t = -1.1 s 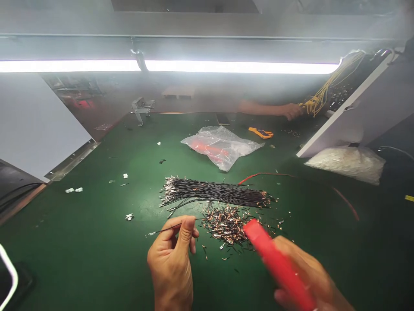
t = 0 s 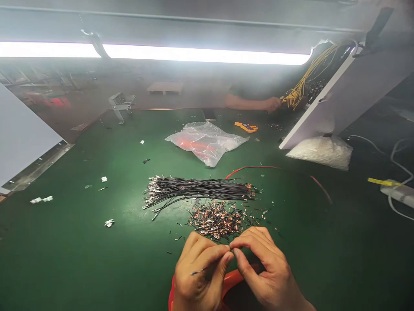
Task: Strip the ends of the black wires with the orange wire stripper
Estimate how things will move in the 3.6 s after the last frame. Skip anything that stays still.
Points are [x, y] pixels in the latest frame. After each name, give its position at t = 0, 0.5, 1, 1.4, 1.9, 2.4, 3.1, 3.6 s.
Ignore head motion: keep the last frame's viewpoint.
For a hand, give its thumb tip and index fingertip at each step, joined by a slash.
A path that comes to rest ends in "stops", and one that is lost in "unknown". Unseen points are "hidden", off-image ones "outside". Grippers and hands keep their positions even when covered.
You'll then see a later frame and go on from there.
orange wire stripper: [223, 287] [223, 287] [223, 287] [223, 287] [223, 287] [223, 287] outside [256, 223]
single black wire: [212, 263] [228, 259] [214, 252] [203, 247] [210, 250] [202, 244] [191, 236] [184, 237]
left hand: [225, 256]/[235, 256] [232, 263]/[241, 264] [226, 260]/[230, 280] [220, 246]/[224, 248] [220, 247]/[226, 255] [210, 244]/[219, 246] [194, 235]/[200, 235] [187, 238]/[191, 233]
right hand: [238, 249]/[234, 255] [240, 243]/[235, 251] [232, 237]/[227, 237] [237, 249]/[222, 240] [241, 240]/[234, 238] [251, 229]/[249, 213] [244, 295]/[226, 281] [280, 271]/[253, 244]

